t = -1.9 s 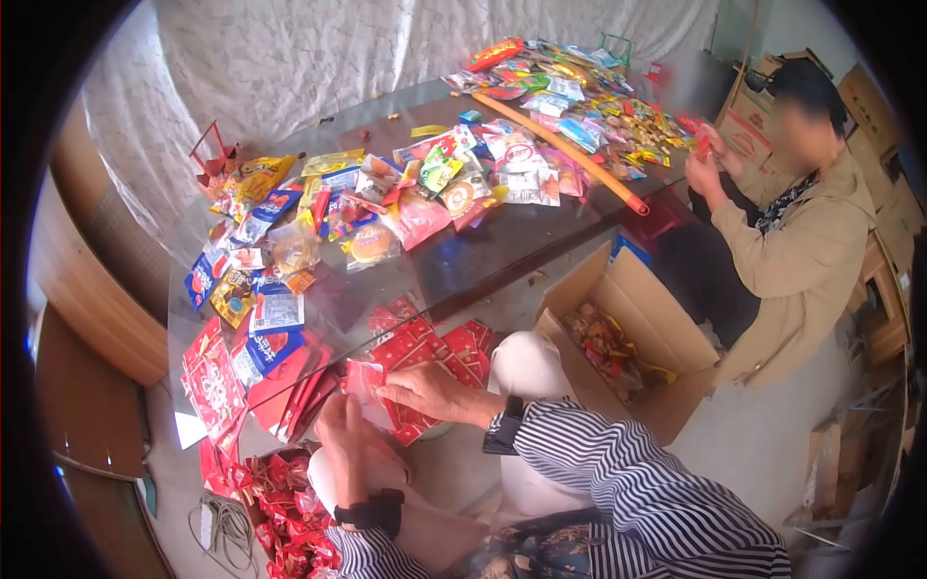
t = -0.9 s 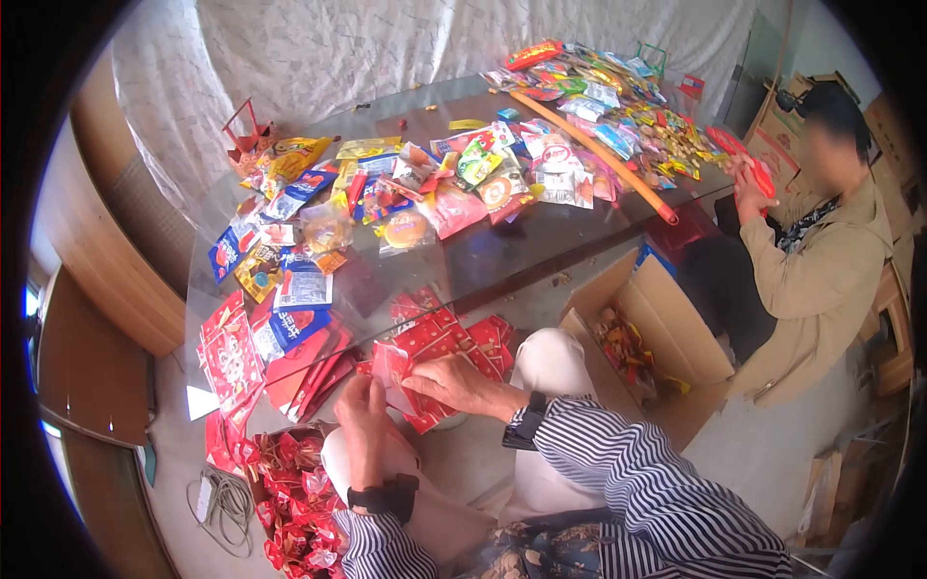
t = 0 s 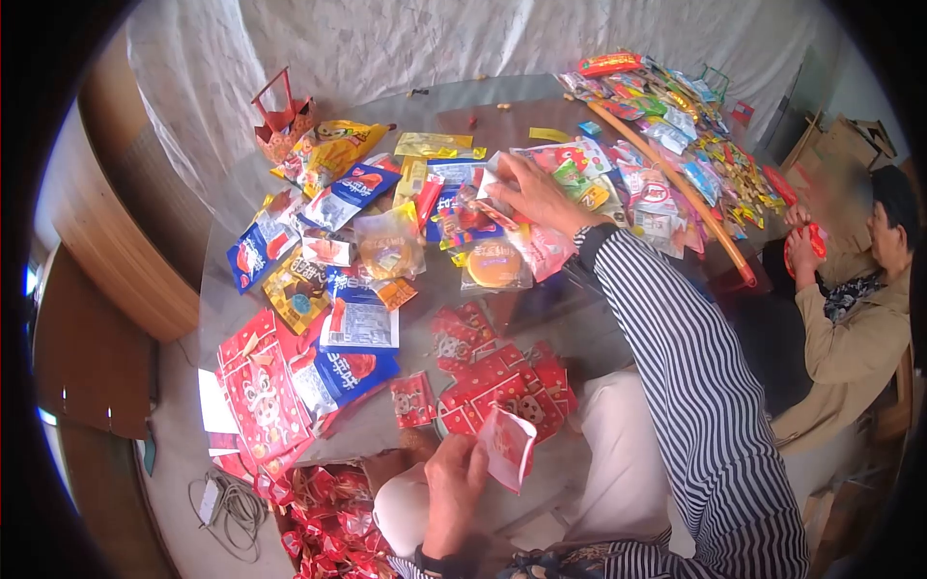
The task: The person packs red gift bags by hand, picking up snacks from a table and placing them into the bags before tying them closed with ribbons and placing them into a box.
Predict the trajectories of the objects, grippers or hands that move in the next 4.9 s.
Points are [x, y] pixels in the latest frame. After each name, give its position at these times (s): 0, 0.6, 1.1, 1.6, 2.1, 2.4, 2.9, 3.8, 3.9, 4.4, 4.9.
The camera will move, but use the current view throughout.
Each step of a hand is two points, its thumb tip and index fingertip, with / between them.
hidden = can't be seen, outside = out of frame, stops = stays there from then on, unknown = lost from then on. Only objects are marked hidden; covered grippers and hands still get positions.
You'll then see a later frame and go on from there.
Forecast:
small red gift bag with clear side: [507, 444] [516, 451] [531, 441] [521, 438] [517, 437] [519, 438] [513, 433] [525, 459] [524, 453] [513, 437] [519, 444]
white and silver snack packet: [497, 188] [474, 236] [473, 271] [479, 282] [470, 283] [482, 272] [530, 407] [537, 477] hidden hidden hidden
pink snack pouch: [545, 249] [545, 249] [549, 265] [553, 281] [555, 290] stops
left hand: [480, 445]/[474, 449] [490, 451]/[484, 453] [506, 440]/[497, 446] [496, 440]/[489, 442] [493, 441]/[486, 443] [491, 442]/[483, 446] [485, 439]/[479, 442] [497, 443]/[490, 446] [493, 442]/[487, 443] [480, 436]/[476, 436] [488, 446]/[480, 452]
right hand: [493, 190]/[503, 169] [468, 246]/[464, 213] [475, 263]/[470, 236] [565, 341]/[556, 306] [507, 321]/[494, 298] [528, 297]/[506, 273] [624, 383]/[581, 361] [570, 464]/[550, 453] [569, 462]/[552, 455] [576, 428]/[566, 412] [563, 408]/[542, 382]

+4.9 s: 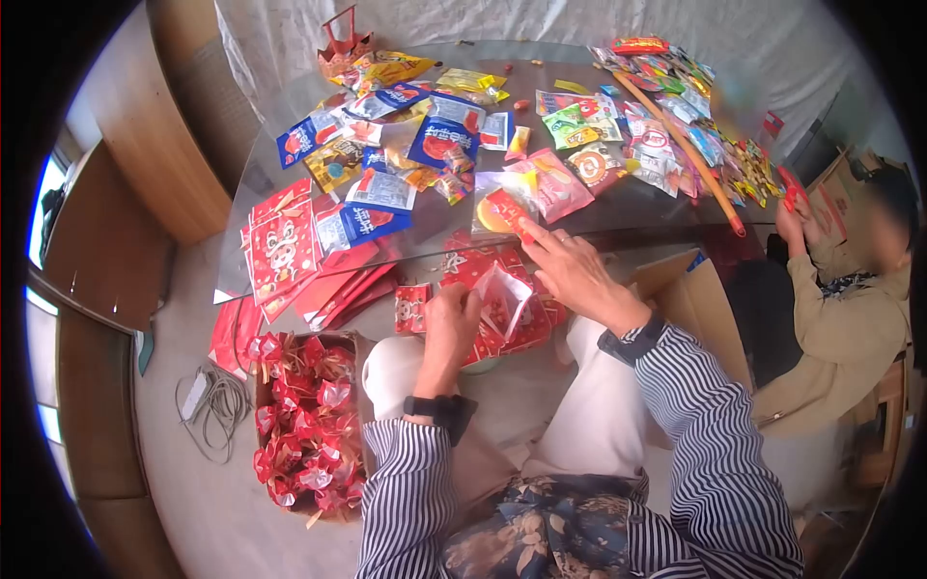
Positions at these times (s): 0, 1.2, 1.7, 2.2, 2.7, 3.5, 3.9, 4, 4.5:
small red gift bag with clear side: [503, 300] [503, 312] [502, 310] [495, 306] [499, 303] [499, 300] [489, 314] [491, 318] [499, 307]
flat red snack sachet: [511, 211] [514, 303] hidden hidden hidden hidden hidden hidden hidden
small multicolored candy packet: [458, 161] [458, 161] [458, 161] [458, 161] [453, 167] [441, 183] [488, 294] [487, 309] hidden
right hand: [547, 273]/[530, 242] [544, 319]/[523, 303] [534, 318]/[512, 296] [504, 297]/[493, 288] [453, 188]/[461, 166] [440, 195]/[437, 179] [505, 295]/[500, 276] [507, 304]/[500, 288] [526, 287]/[533, 279]

